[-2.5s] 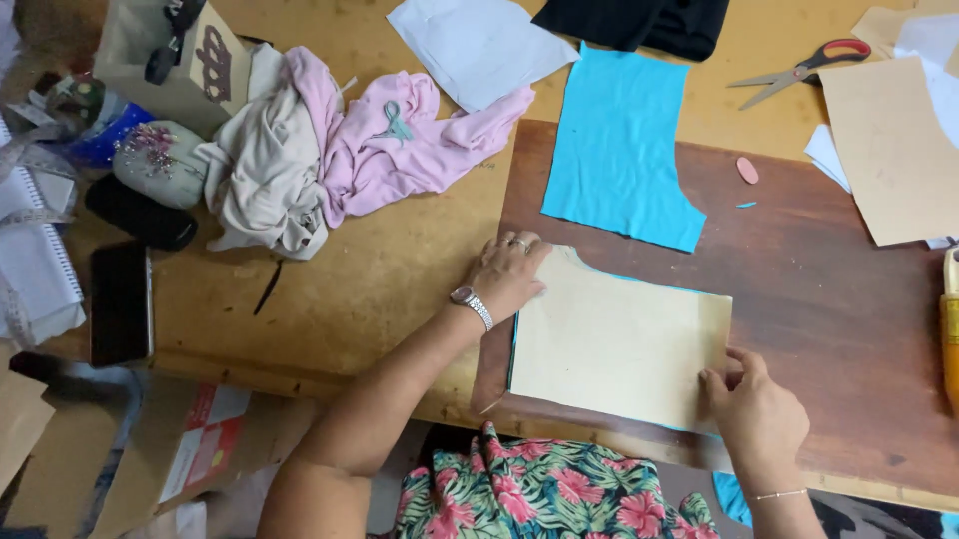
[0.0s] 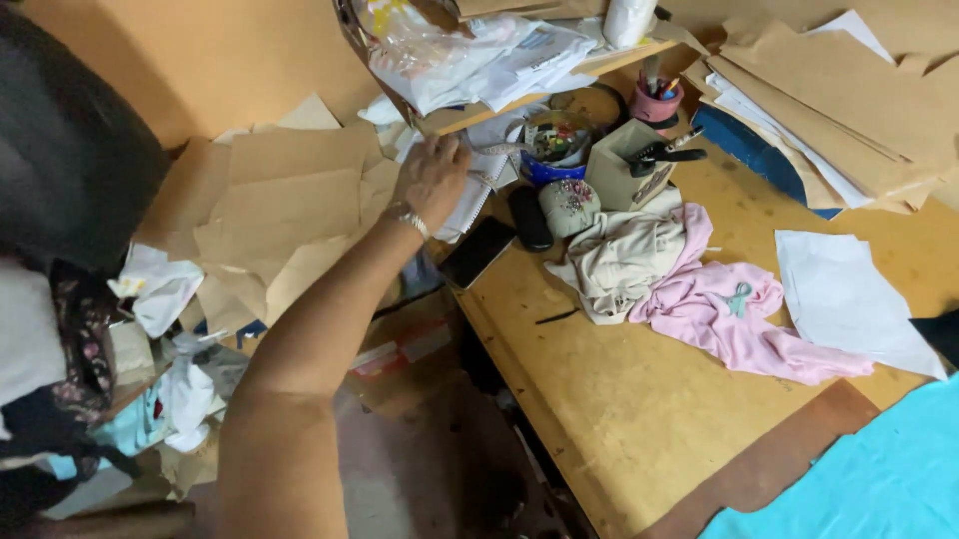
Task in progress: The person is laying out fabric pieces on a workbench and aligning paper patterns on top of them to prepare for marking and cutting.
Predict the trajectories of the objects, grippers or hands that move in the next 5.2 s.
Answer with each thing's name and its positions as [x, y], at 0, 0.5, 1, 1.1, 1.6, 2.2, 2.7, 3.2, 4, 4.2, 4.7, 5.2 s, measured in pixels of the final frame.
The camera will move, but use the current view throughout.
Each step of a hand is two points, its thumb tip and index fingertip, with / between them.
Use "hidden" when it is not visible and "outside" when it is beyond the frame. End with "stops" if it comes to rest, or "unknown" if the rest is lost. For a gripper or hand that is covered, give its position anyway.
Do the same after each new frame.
turquoise fabric piece with small cutout: [832, 497] [832, 497] [832, 497] [832, 497] [832, 497] outside outside outside outside [800, 534] [675, 475] [691, 450]
turquoise fabric piece with long curved edge: [929, 419] [929, 419] [929, 419] [929, 419] [929, 419] [929, 419] [929, 419] [929, 419] [929, 419] [929, 419] [894, 479] [911, 482]

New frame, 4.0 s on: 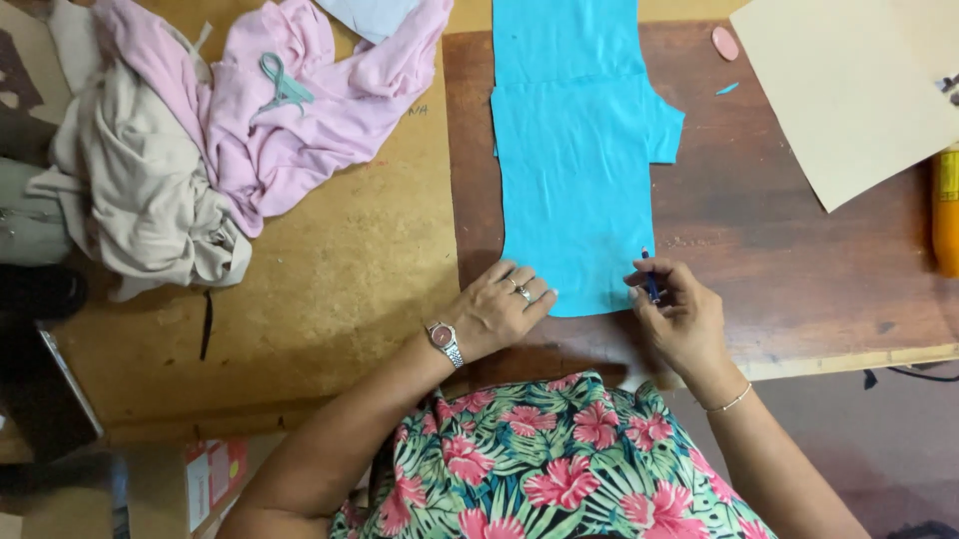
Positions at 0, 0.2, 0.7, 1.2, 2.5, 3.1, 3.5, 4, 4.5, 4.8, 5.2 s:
turquoise fabric piece with small cutout: [574, 195] [525, 223] [425, 307] [415, 266] [415, 266] [415, 266] [415, 266] [415, 266] [437, 288] [443, 317] [549, 278]
turquoise fabric piece with long curved edge: [569, 37] [569, 37] [529, 90] [539, 73] [584, 117] [582, 116] [581, 116] [580, 115] [581, 143] stops
dark blue pencil: [650, 280] [654, 279] [584, 214] [704, 187] [620, 228] [626, 233] [624, 244] [625, 234] [571, 246] [449, 196] [697, 188]
left hand: [544, 306]/[551, 291] [478, 313]/[472, 317] [511, 255]/[509, 233] [589, 238]/[587, 243] [584, 272]/[602, 154] [584, 272]/[602, 153] [583, 270]/[602, 154] [584, 273]/[601, 155] [394, 243]/[362, 205] [378, 270]/[368, 257] [512, 210]/[508, 182]
right hand: [635, 290]/[637, 267] [640, 275]/[637, 261] [582, 245]/[575, 220] [701, 184]/[680, 179] [594, 217]/[607, 219] [606, 217]/[615, 223] [601, 229]/[609, 237] [606, 218]/[617, 222] [554, 251]/[539, 241] [449, 233]/[442, 211] [645, 206]/[667, 181]

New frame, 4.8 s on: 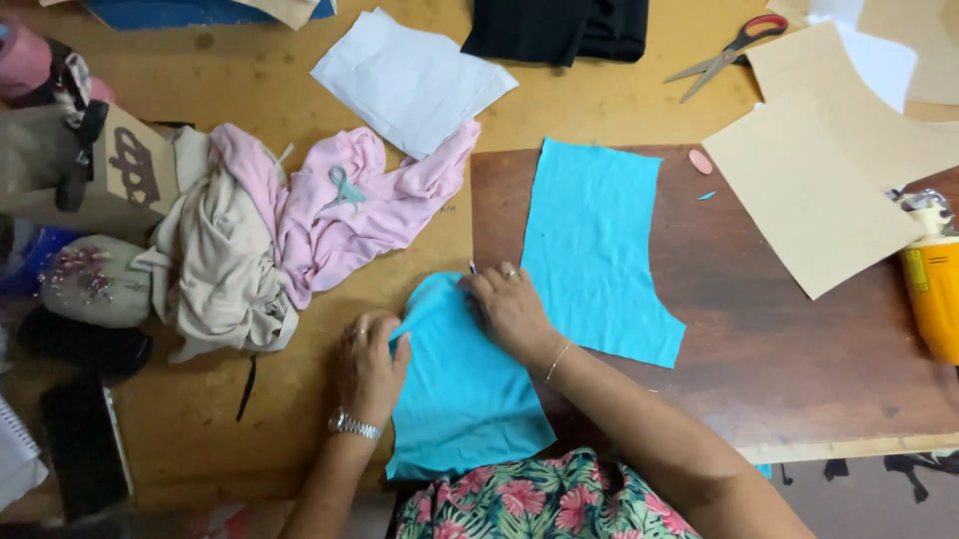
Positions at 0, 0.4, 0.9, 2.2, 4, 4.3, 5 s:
turquoise fabric piece with small cutout: [465, 382] [563, 338] [557, 260] outside hidden hidden hidden
turquoise fabric piece with long curved edge: [596, 247] [596, 247] [596, 247] [476, 5] hidden hidden hidden
dark blue pencil: [474, 273] [687, 267] [626, 170] hidden [23, 330] [33, 326] outside
left hand: [407, 336]/[399, 324] [531, 281]/[528, 257] [594, 366]/[603, 330] [408, 414]/[404, 398] [33, 346]/[17, 335] [52, 340]/[29, 332] outside
right hand: [472, 305]/[467, 285] [644, 281]/[661, 260] [596, 205]/[618, 153] [563, 57]/[546, 32] [515, 384]/[501, 366] unknown

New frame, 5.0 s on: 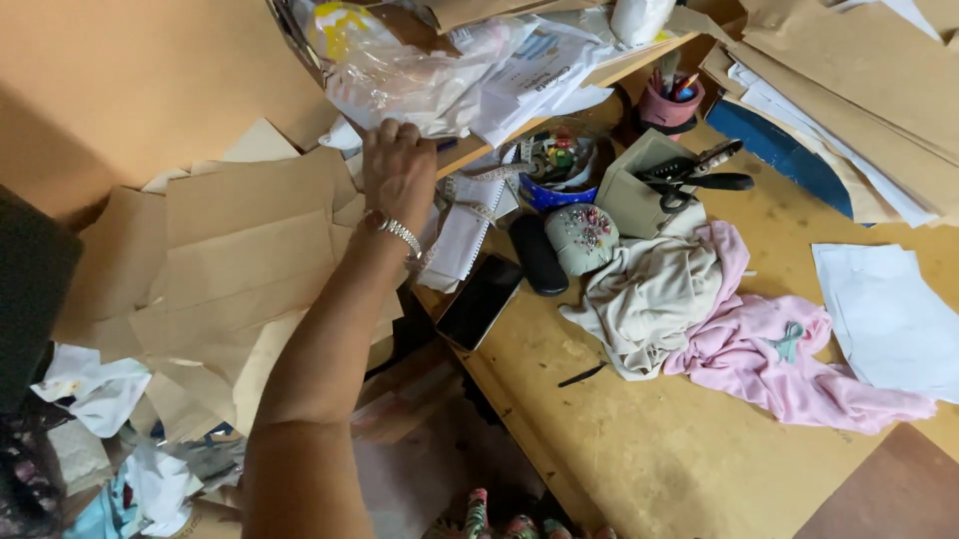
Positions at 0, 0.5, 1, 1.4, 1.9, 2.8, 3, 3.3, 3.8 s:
left hand: [430, 149]/[424, 152] [686, 344]/[695, 333] [749, 468]/[753, 450] [846, 528]/[871, 532] outside outside outside outside outside

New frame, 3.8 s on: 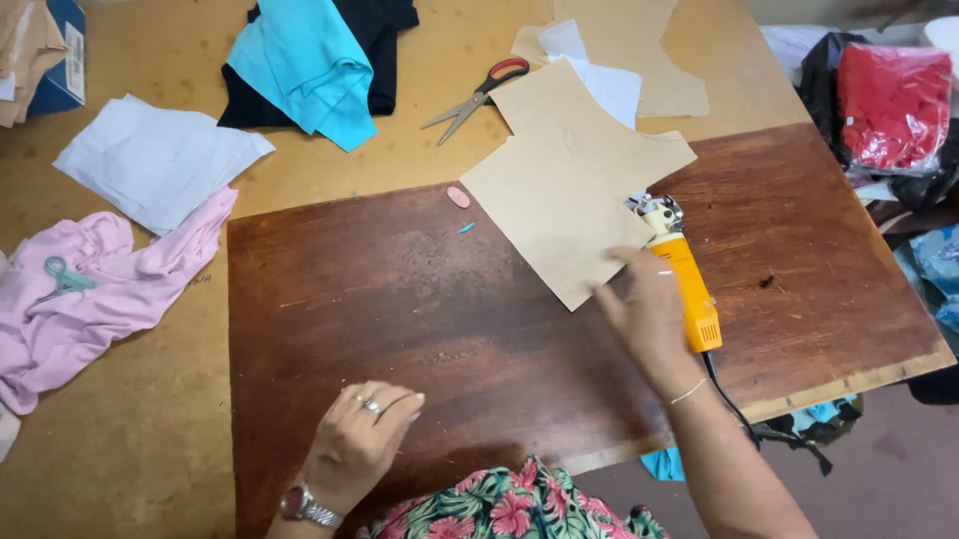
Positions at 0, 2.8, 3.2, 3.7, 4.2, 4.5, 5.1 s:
pink fabric with green bow: [78, 299] [78, 299] [84, 297] [277, 335] [341, 289] [378, 340] [397, 350]
left hand: [418, 411]/[419, 397] outside outside [212, 366]/[212, 341] [196, 282]/[205, 274] [219, 375]/[223, 373] [318, 384]/[327, 387]
right hand: [585, 300]/[607, 262] [76, 358]/[74, 330] [192, 284]/[186, 286] [496, 367]/[514, 320] [573, 273]/[593, 274] [602, 383]/[575, 341] [595, 386]/[606, 378]

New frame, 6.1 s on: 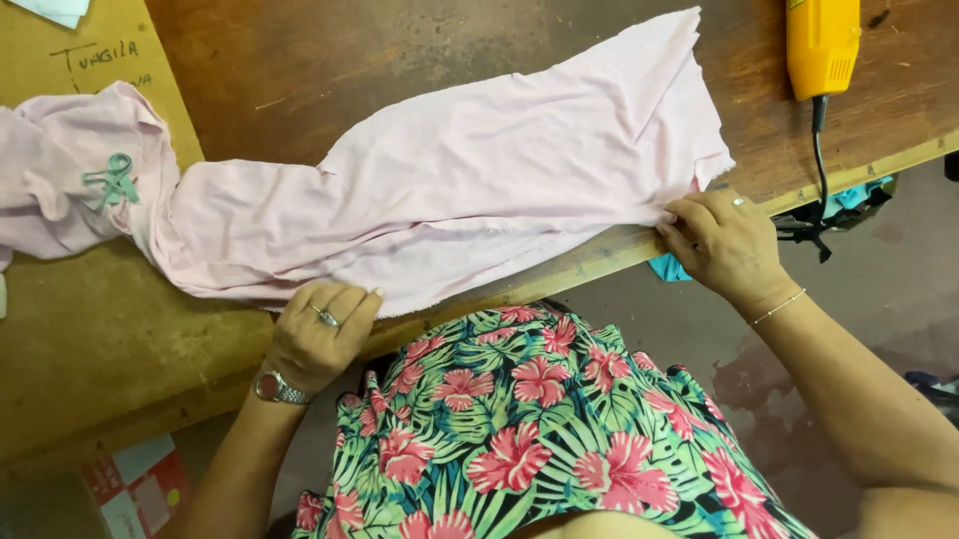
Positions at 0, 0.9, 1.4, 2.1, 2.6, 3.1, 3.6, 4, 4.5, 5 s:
pink fabric with green bow: [412, 202] [433, 202] [393, 211] [388, 220] [431, 223] [429, 223] [355, 210] [343, 207] [366, 146] [370, 145]
left hand: [375, 293]/[378, 294] [330, 249]/[330, 241] [331, 258]/[341, 260] [290, 241]/[289, 224] [320, 302]/[322, 297] [370, 348]/[357, 319] [201, 283]/[205, 265] outside [263, 273]/[263, 279] [428, 234]/[410, 189]
right hand: [660, 220]/[672, 207] [707, 162]/[706, 153] [659, 224]/[668, 210] [672, 177]/[674, 160] [709, 174]/[705, 168] [682, 227]/[689, 200] [756, 146]/[749, 132] outside [693, 131]/[684, 134] [566, 159]/[571, 107]

